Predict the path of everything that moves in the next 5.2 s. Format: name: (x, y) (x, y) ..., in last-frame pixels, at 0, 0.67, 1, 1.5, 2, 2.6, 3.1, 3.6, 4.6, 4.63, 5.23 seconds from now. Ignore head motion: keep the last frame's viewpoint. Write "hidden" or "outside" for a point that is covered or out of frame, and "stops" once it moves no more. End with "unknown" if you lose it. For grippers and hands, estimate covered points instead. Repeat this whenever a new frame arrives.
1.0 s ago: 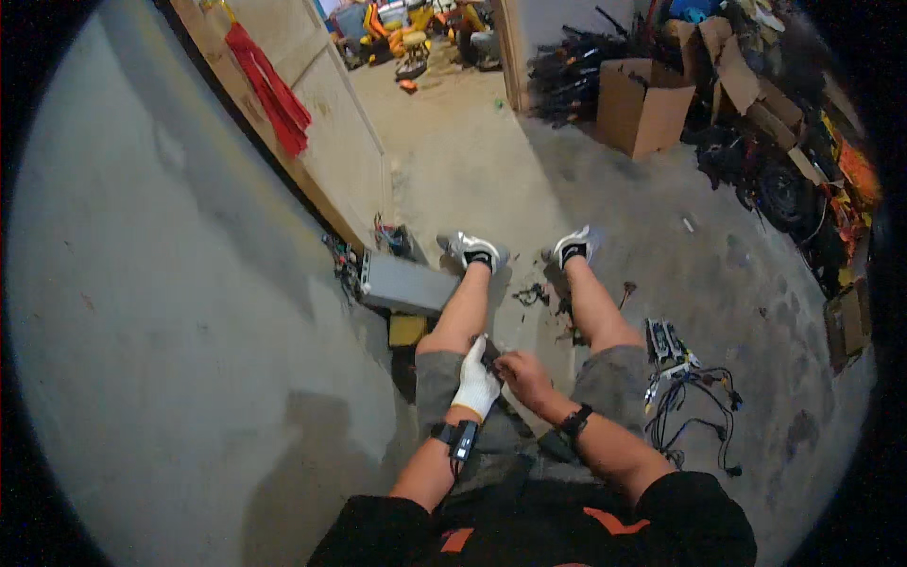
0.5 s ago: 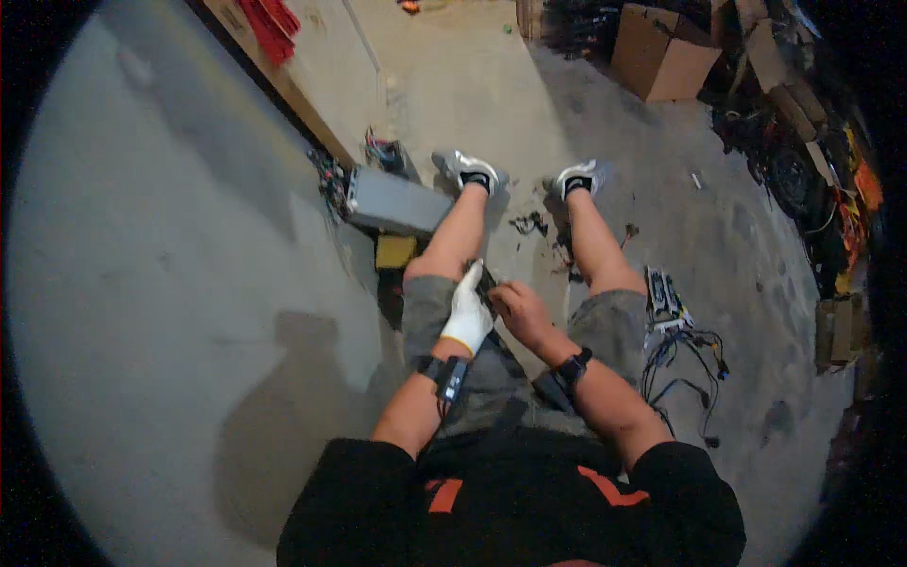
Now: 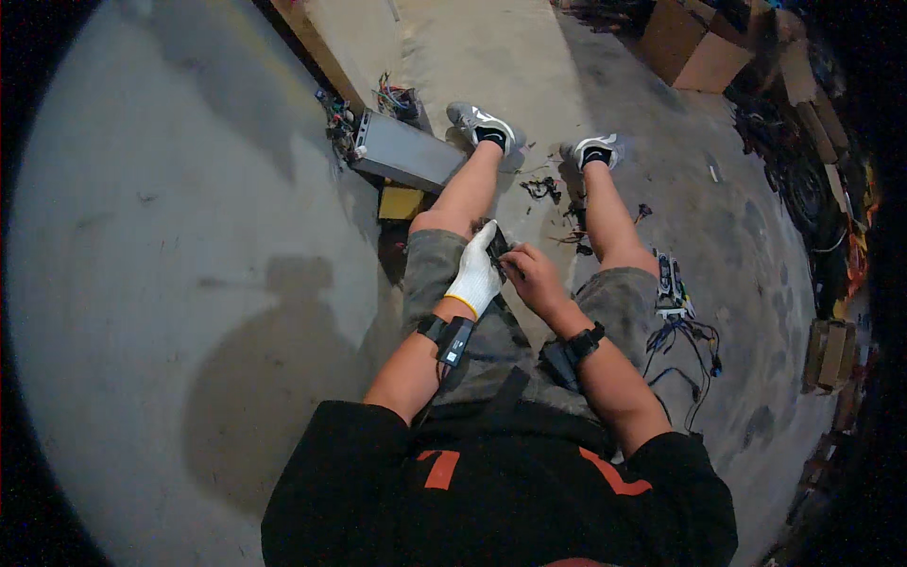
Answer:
black rectangular electronic module: (496, 245) (497, 244) (497, 247) (496, 246) (495, 246) (486, 230) stops

